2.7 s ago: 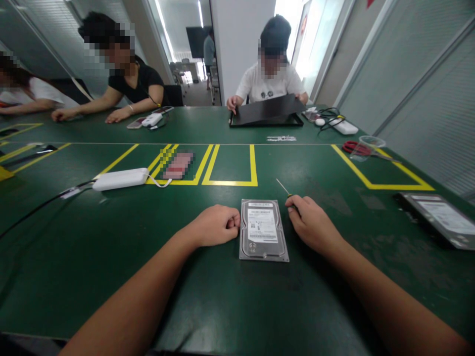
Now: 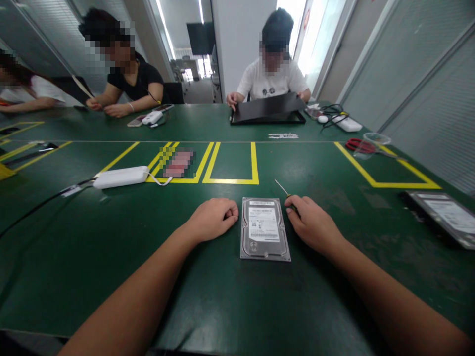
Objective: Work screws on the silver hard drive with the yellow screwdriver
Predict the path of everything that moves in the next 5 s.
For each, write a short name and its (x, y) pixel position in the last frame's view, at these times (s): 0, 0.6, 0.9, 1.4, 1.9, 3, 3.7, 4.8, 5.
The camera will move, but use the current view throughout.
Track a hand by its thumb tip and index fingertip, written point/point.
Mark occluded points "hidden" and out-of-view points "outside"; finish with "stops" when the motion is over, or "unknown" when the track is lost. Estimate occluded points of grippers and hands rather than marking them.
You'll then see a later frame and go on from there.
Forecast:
left hand: (234, 217)/(234, 219) (235, 217)/(234, 217) (235, 217)/(233, 219) (233, 218)/(230, 219) (234, 215)/(234, 217) (246, 226)/(249, 225) stops

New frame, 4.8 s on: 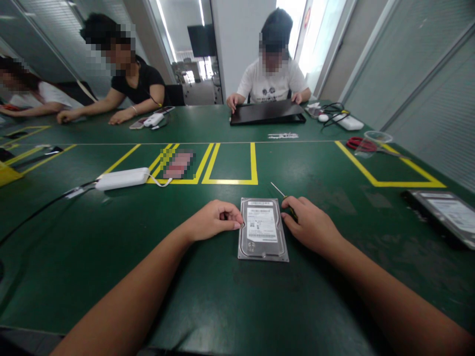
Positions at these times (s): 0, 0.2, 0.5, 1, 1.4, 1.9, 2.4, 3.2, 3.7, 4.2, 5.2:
yellow and black screwdriver: (288, 203) (289, 203) (293, 198) (300, 196) (300, 195) (275, 177) (255, 191) (245, 197) (246, 197) (245, 196) (234, 198)
small metal screw: (243, 225) (243, 226) (243, 226) (241, 226) (240, 226) (240, 226) (239, 224) (237, 224) (236, 224) (236, 225) (231, 225)
right hand: (285, 213)/(283, 208) (287, 213)/(284, 207) (293, 212)/(284, 197) (290, 202)/(290, 187) (293, 200)/(303, 193) (273, 168)/(278, 180) (251, 180)/(272, 188) (241, 189)/(260, 195) (245, 188)/(258, 193) (250, 191)/(246, 175) (227, 189)/(229, 182)

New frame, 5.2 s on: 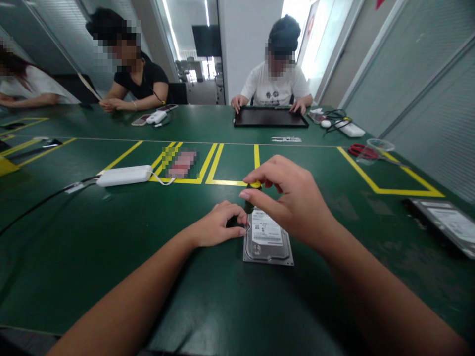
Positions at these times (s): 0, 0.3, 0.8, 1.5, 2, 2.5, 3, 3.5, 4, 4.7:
right hand: (244, 191)/(245, 184) (252, 189)/(244, 181) (254, 190)/(242, 181) (243, 194)/(245, 186) (242, 193)/(245, 184) (247, 191)/(245, 184) (250, 188)/(245, 184) (254, 185)/(243, 181) (254, 184)/(243, 180) (248, 188)/(241, 182)

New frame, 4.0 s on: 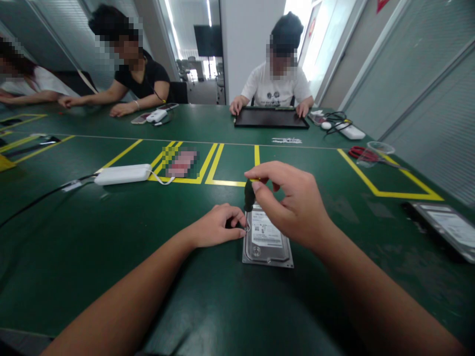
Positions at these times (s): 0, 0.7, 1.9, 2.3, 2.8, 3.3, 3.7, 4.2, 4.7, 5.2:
right hand: (256, 184)/(245, 180) (249, 189)/(242, 182) (247, 192)/(247, 185) (245, 194)/(247, 185) (246, 193)/(244, 184) (248, 192)/(247, 182) (253, 189)/(245, 181) (254, 187)/(245, 180) (251, 189)/(244, 182) (251, 192)/(244, 183)

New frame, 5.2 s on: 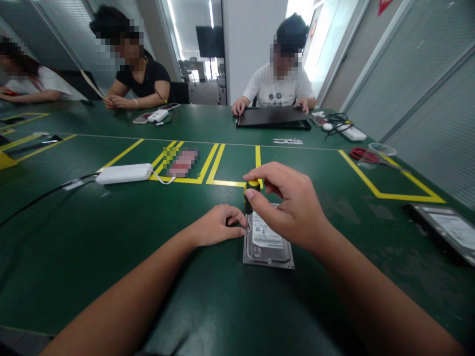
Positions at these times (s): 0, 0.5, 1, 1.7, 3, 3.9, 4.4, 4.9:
yellow and black screwdriver: (249, 202) (254, 201) (253, 201) (256, 200) (320, 219) (325, 222) (327, 221) (324, 205)
left hand: (246, 233)/(245, 227) (246, 230)/(244, 230) (247, 230)/(245, 230) (246, 233)/(243, 226) (261, 228)/(261, 230) (275, 233)/(270, 236) (274, 235)/(271, 239) (270, 229)/(268, 236)
right hand: (252, 193)/(245, 184) (246, 201)/(242, 187) (254, 203)/(239, 181) (246, 203)/(254, 202) (317, 224)/(299, 211) (316, 226)/(298, 212) (320, 226)/(300, 210) (352, 223)/(348, 220)

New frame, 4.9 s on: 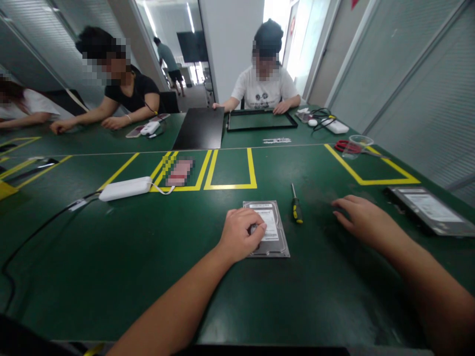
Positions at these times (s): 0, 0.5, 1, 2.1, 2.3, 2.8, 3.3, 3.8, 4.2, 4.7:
left hand: (264, 224)/(263, 231) (263, 224)/(262, 231) (264, 223)/(262, 230) (264, 222)/(262, 230) (264, 222)/(263, 230) (265, 222)/(263, 229) (265, 222)/(263, 230) (267, 226)/(266, 230) (277, 232)/(278, 224) (282, 233)/(283, 231)

